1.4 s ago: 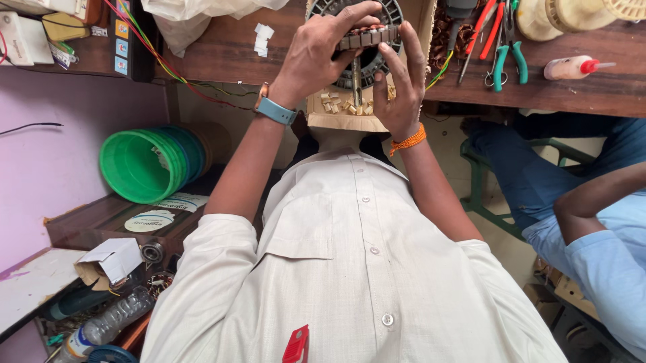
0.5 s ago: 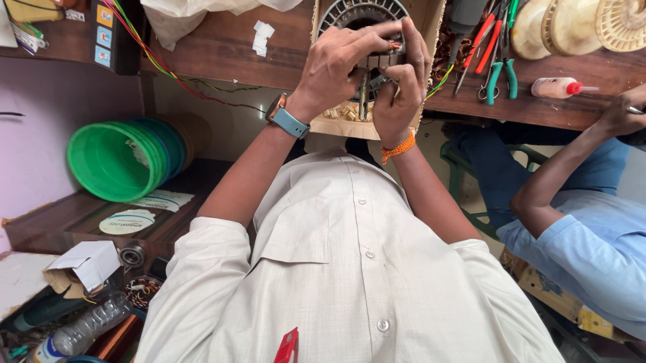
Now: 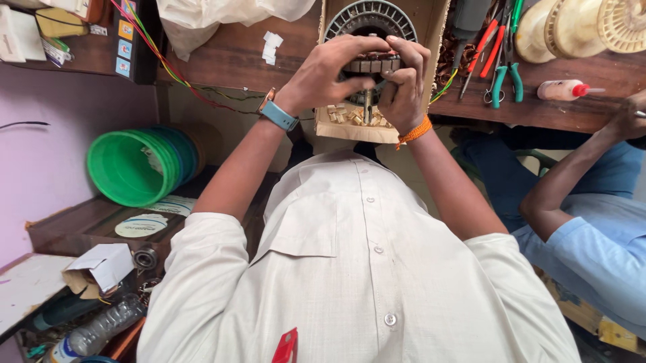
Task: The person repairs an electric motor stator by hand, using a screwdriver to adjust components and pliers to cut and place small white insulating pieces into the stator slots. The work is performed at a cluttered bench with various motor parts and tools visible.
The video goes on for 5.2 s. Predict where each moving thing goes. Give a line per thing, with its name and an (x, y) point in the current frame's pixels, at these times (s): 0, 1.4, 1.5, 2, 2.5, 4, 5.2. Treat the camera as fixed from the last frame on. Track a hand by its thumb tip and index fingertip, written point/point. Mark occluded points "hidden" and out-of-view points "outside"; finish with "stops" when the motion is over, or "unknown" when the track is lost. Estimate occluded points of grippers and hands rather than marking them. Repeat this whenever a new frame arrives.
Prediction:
steel scissors: (498, 69) (498, 69) (498, 69) (498, 69) (498, 69) (392, 117) (411, 100)
small white insulating piece: hidden hidden hidden (237, 89) (233, 63) (388, 76) (371, 49)
left hand: (369, 85)/(380, 45) (244, 56)/(254, 24) (233, 41)/(220, 25) (238, 93)/(239, 83) (231, 65)/(224, 53) (382, 69)/(388, 66) (361, 53)/(363, 52)
right hand: (394, 71)/(391, 71) (466, 133)/(462, 122) (471, 133)/(469, 122) (487, 100)/(491, 94) (526, 73)/(542, 67) (376, 169)/(366, 135) (384, 151)/(380, 123)

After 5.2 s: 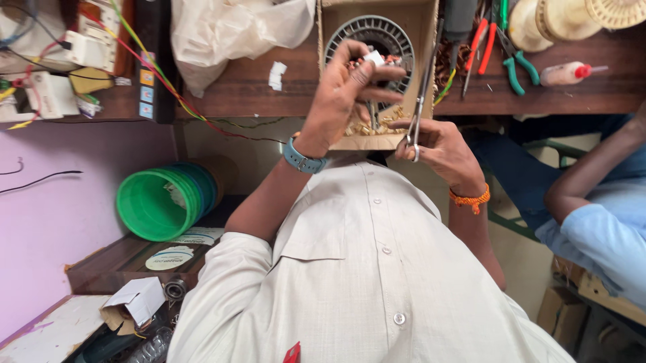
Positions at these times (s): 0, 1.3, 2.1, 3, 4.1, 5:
steel scissors: (420, 101) (490, 63) (497, 63) stops
small white insulating piece: (374, 58) (368, 95) hidden (365, 73) (382, 62) (371, 78)
left hand: (366, 63)/(368, 62) (359, 99)/(363, 83) (363, 98)/(363, 97) (367, 76)/(367, 67) (378, 61)/(380, 55) (368, 78)/(367, 79)
right hand: (400, 154)/(392, 128) (480, 78)/(488, 63) (371, 106)/(375, 100) (377, 75)/(375, 73) (396, 57)/(396, 28) (377, 85)/(381, 78)

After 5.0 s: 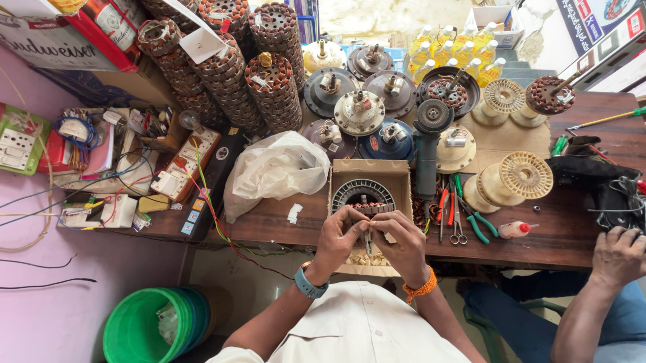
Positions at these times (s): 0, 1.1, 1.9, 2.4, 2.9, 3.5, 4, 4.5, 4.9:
small white insulating piece: (367, 223) (366, 229) (368, 239) (393, 250) (390, 220) (379, 209) (376, 211) stops
left hand: (366, 223)/(365, 224) (362, 229)/(363, 223) (366, 241)/(365, 238) (371, 262)/(371, 226) (365, 219)/(366, 194) (370, 214)/(364, 197) (369, 217)/(363, 206) (362, 216)/(364, 216) (369, 219)/(369, 207)
right hand: (372, 228)/(374, 222) (367, 233)/(370, 225) (375, 238)/(374, 238) (399, 250)/(400, 251) (394, 220)/(400, 214) (385, 209)/(386, 209) (382, 211)/(382, 208) (378, 215)/(377, 211) (382, 216)/(377, 211)

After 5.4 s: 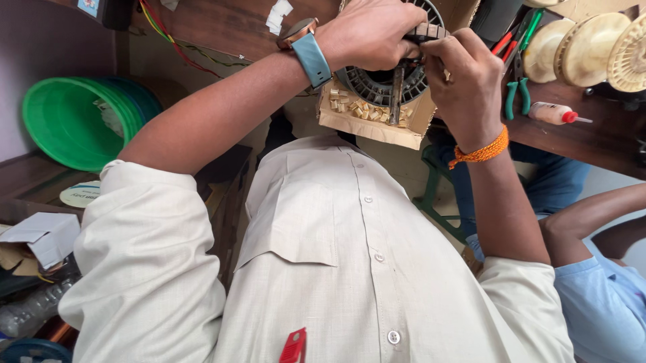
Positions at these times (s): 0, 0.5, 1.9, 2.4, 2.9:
copper-wound stator with shaft: (414, 35) (411, 32) (397, 82) stops
left hand: (412, 49)/(407, 35) (406, 51)/(410, 30) (396, 88)/(388, 63) (398, 94)/(411, 69) (387, 92)/(405, 70)
right hand: (432, 57)/(430, 51) (421, 49)/(433, 31) (392, 87)/(408, 62) (405, 90)/(421, 64) (405, 87)/(415, 72)

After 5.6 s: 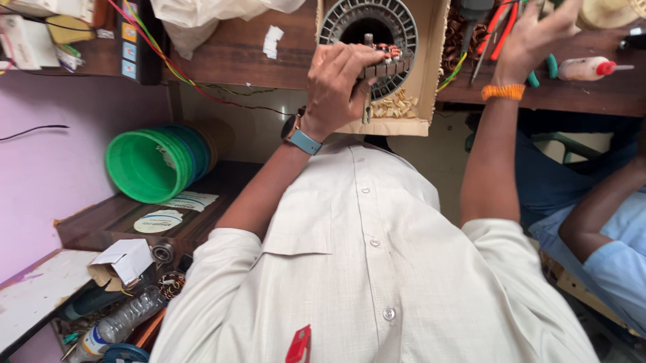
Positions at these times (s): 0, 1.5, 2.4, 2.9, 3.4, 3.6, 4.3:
green-handled screwdriver: hidden (427, 90) (472, 81) (454, 78) (434, 71) (430, 68) (487, 73)
left hand: (372, 75)/(380, 54) (378, 84)/(384, 50) (374, 85)/(381, 52) (367, 84)/(387, 54) (370, 84)/(391, 53) (370, 83)/(389, 54) (355, 73)/(365, 45)
right hand: outside (399, 80)/(410, 76) (449, 72)/(467, 62) (425, 73)/(445, 62) (402, 71)/(421, 55) (397, 70)/(416, 52) (468, 66)/(472, 50)

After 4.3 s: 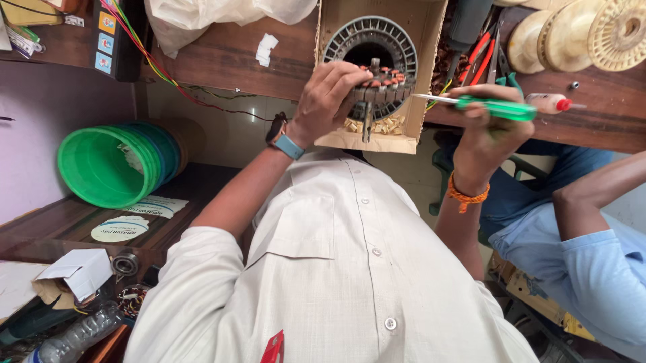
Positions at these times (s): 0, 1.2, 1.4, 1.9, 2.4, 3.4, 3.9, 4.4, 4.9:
steel scissors: (493, 69) (493, 69) (493, 69) (493, 69) (493, 69) (489, 79) (487, 83) (479, 91) (477, 97)
green-handled screwdriver: (479, 105) (411, 125) (404, 132) (426, 110) (446, 119) hidden hidden hidden hidden
left hand: (355, 91)/(370, 68) (368, 94)/(393, 70) (370, 95)/(393, 72) (374, 95)/(396, 70) (361, 100)/(372, 63) (248, 88)/(228, 69) (233, 90)/(236, 86) (232, 93)/(231, 72) (227, 92)/(227, 81)
right hand: (471, 100)/(472, 85) (396, 110)/(404, 105) (389, 115)/(401, 112) (410, 97)/(414, 91) (432, 102)/(430, 98) (496, 93)/(492, 86) (483, 104)/(498, 94) (468, 113)/(483, 95) (466, 121)/(479, 104)

